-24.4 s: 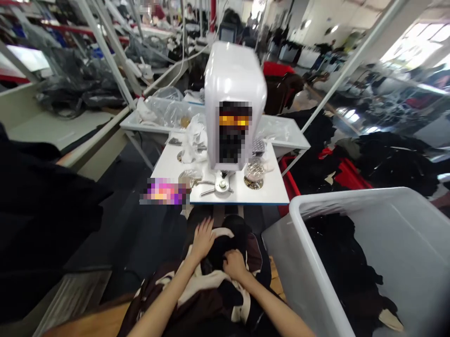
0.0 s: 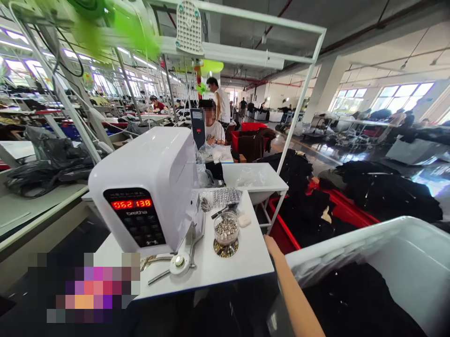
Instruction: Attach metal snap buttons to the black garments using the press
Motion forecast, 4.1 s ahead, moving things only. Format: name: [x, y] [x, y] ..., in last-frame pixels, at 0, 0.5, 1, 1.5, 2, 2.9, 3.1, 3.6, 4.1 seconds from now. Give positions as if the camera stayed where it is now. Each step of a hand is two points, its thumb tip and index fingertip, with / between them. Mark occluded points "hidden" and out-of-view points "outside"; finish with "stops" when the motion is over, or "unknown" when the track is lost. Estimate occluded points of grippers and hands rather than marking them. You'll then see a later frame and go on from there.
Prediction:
small metal snap button: hidden hidden hidden outside outside outside [171, 285] [176, 263] [175, 263]
right hand: [262, 245]/[261, 247] [270, 234]/[268, 234] [255, 265]/[260, 260] outside/[160, 327] outside outside [172, 285]/[172, 285] [174, 261]/[177, 263] [175, 262]/[178, 266]

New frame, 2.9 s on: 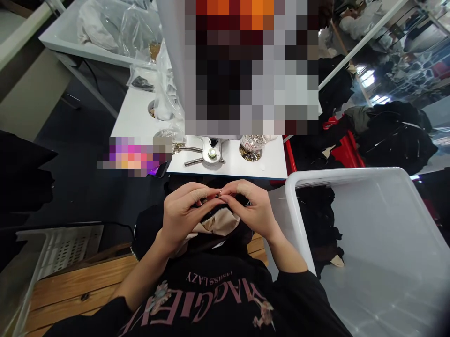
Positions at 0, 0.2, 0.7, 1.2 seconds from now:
small metal snap button: [219, 195] [221, 166] [212, 152] [211, 152]
left hand: [221, 199]/[220, 189] [214, 198]/[216, 194] [207, 209]/[210, 209] [207, 208]/[210, 209]
right hand: [226, 197]/[220, 197] [224, 166]/[221, 166] [211, 150]/[212, 152] [212, 150]/[213, 154]

